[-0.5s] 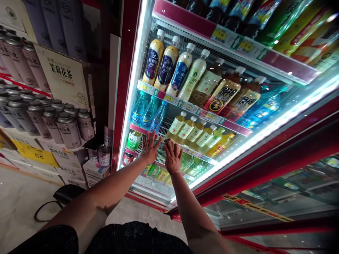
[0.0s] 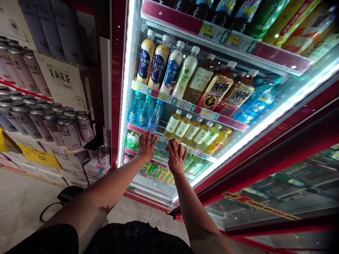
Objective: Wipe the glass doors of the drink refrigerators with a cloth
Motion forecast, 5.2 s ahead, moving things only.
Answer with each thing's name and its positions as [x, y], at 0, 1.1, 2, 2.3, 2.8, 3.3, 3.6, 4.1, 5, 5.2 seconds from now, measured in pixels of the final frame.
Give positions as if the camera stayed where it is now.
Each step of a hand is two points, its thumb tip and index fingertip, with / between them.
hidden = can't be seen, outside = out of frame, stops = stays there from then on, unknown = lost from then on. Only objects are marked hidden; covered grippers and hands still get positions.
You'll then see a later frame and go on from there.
brown patterned cloth: [173, 145] [197, 151] [217, 160] [220, 165] [228, 167] [223, 170] [215, 169] [208, 167] [189, 163] [189, 160]
left hand: [152, 150]/[157, 135] [162, 155]/[170, 141] [169, 160]/[177, 146] [170, 161]/[178, 147] [169, 163]/[177, 149] [166, 168]/[173, 154] [164, 171]/[172, 157] [163, 172]/[170, 158] [156, 169]/[164, 155] [152, 163]/[159, 150]
right hand: [171, 154]/[168, 144] [190, 159]/[194, 149] [203, 163]/[216, 156] [209, 167]/[219, 160] [216, 166]/[229, 162] [210, 169]/[224, 167] [204, 170]/[216, 166] [198, 170]/[207, 163] [183, 167]/[186, 160] [179, 164]/[187, 156]

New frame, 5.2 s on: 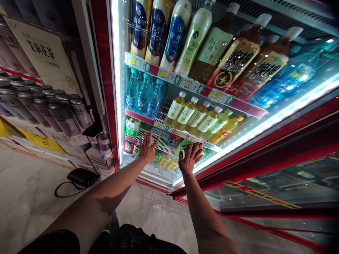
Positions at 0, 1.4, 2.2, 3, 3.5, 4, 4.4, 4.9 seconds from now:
brown patterned cloth: [191, 149] [160, 133] [143, 129] [127, 125] [117, 125] [119, 131] [124, 133] [130, 134]
left hand: [152, 150]/[159, 137] [134, 145]/[142, 131] [125, 139]/[129, 126] [115, 136]/[119, 124] [111, 141]/[115, 129] [112, 143]/[112, 130] [119, 145]/[118, 131] [123, 144]/[120, 128]
right hand: [180, 153]/[189, 144] [153, 141]/[154, 132] [139, 138]/[137, 128] [124, 133]/[118, 124] [116, 134]/[110, 125] [121, 139]/[114, 131] [125, 141]/[119, 133] [130, 142]/[124, 134]

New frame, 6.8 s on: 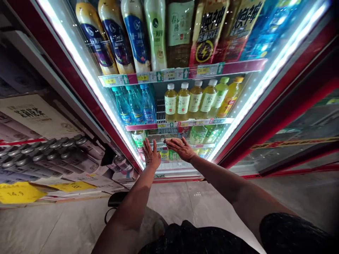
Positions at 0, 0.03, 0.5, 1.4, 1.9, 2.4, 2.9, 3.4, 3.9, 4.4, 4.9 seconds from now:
brown patterned cloth: [174, 143] [175, 142] [185, 141] [200, 143] [207, 142] [217, 142] [225, 141] [236, 135] [235, 137] [232, 138] [235, 137]
left hand: [158, 154]/[154, 139] [159, 153]/[155, 139] [166, 152]/[166, 137] [176, 152]/[177, 136] [176, 153]/[176, 137] [176, 153]/[175, 138] [177, 153]/[175, 138] [179, 153]/[176, 137] stops
right hand: [176, 149]/[167, 146] [177, 149]/[168, 146] [186, 147]/[176, 144] [202, 149]/[193, 143] [207, 150]/[200, 142] [210, 147]/[212, 138] [216, 145]/[222, 135] [222, 140]/[234, 131] [220, 143]/[234, 135] [217, 144]/[230, 135] [221, 142]/[234, 134]

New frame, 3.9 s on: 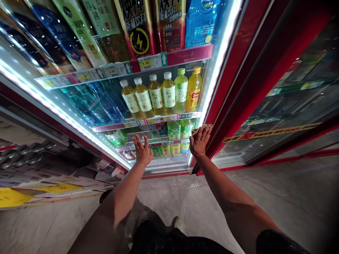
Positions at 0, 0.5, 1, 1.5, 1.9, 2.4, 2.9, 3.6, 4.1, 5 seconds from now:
brown patterned cloth: [203, 131] [200, 132] [204, 131] [192, 138] [193, 135] [186, 137] [195, 139] [188, 136] [184, 136] [177, 135]
left hand: [151, 150]/[145, 136] [151, 150]/[145, 136] [151, 151]/[146, 136] [154, 152]/[150, 137] [156, 155]/[154, 140] [155, 156]/[153, 141] [156, 156]/[154, 142] [148, 158]/[148, 145] [143, 158]/[143, 144] [145, 156]/[140, 142]
right hand: [191, 138]/[201, 128] [187, 139]/[197, 129] [192, 137]/[203, 128] [181, 145]/[191, 135] [182, 143]/[190, 132] [181, 144]/[184, 134] [184, 141]/[198, 135] [176, 144]/[185, 134] [174, 144]/[181, 134] [173, 145]/[171, 137]

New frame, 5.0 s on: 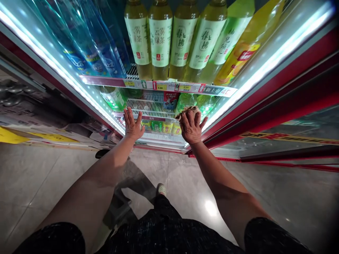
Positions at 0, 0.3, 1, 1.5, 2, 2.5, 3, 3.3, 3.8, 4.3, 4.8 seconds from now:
brown patterned cloth: [188, 114] [187, 113] [187, 113] [192, 110] [174, 115] [170, 107] [164, 109] [166, 111] [166, 111] [168, 114] [166, 116]
left hand: [144, 128]/[141, 111] [143, 128]/[140, 111] [144, 128]/[140, 111] [145, 128]/[141, 111] [141, 126]/[149, 111] stops
right hand: [180, 123]/[180, 114] [179, 124]/[180, 113] [179, 123]/[180, 113] [183, 122]/[187, 112] [165, 127]/[169, 117] [161, 122]/[161, 110] [162, 123]/[157, 112] [164, 124]/[159, 113] [166, 124]/[159, 114] [170, 126]/[161, 118] [166, 124]/[159, 117]

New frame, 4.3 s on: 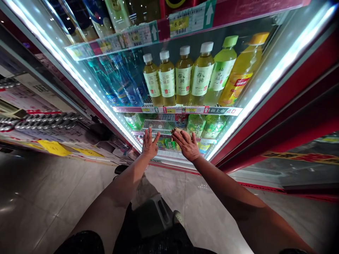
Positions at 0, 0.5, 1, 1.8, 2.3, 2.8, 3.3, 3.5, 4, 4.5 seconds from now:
brown patterned cloth: [179, 133] [177, 135] [172, 139] [162, 137] [147, 133] [140, 132] [132, 131] [123, 124] [114, 124] [115, 129]
left hand: [155, 146]/[159, 133] [160, 146]/[160, 133] [162, 148]/[158, 138] [158, 147]/[154, 141] [143, 146]/[141, 138] [135, 144]/[132, 136] [132, 143]/[132, 137] [133, 144]/[132, 137] [132, 146]/[129, 139] [131, 146]/[128, 139]
right hand: [181, 144]/[171, 137] [177, 143]/[170, 136] [170, 145]/[165, 139] [162, 143]/[157, 140] [149, 139]/[143, 134] [140, 136]/[136, 130] [133, 136]/[128, 131] [128, 132]/[121, 127] [121, 131]/[111, 128] [119, 136]/[112, 132]

